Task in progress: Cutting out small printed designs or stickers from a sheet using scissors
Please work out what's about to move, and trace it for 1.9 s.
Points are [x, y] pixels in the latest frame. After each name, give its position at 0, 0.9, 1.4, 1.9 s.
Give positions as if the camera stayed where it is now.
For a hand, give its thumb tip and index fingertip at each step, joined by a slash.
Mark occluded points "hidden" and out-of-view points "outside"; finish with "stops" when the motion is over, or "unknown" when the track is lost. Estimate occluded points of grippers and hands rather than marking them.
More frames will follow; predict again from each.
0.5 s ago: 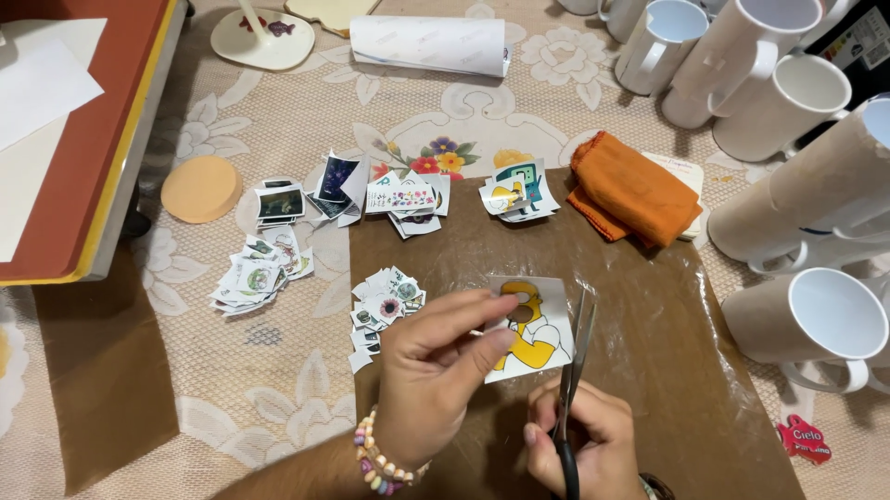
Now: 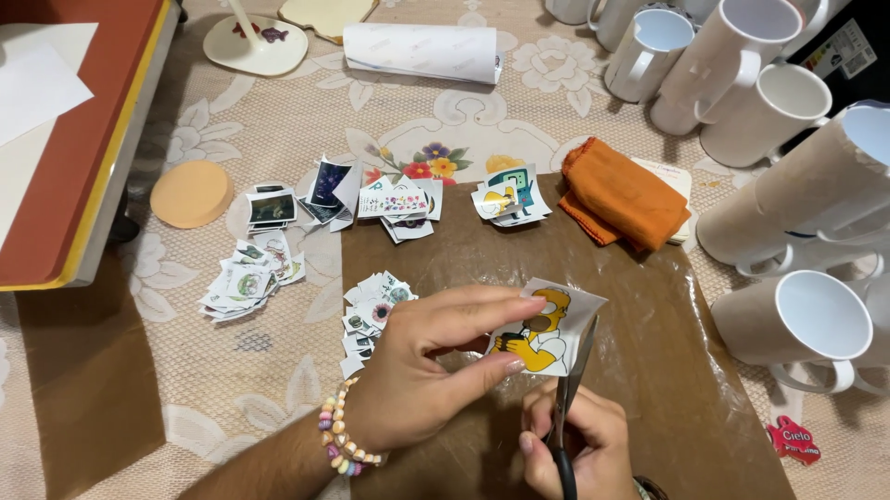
Homer Simpson paper print: [545, 328] [534, 344] [539, 349] [512, 284]
black-handled scissors: [562, 407] [551, 426] [553, 429] [541, 370]
left hand: [519, 355]/[538, 308] [507, 375]/[542, 312] [510, 375]/[552, 322] [484, 323]/[512, 248]
right hand: [518, 431]/[541, 440] [511, 452]/[537, 460] [512, 454]/[537, 456] [496, 402]/[522, 400]

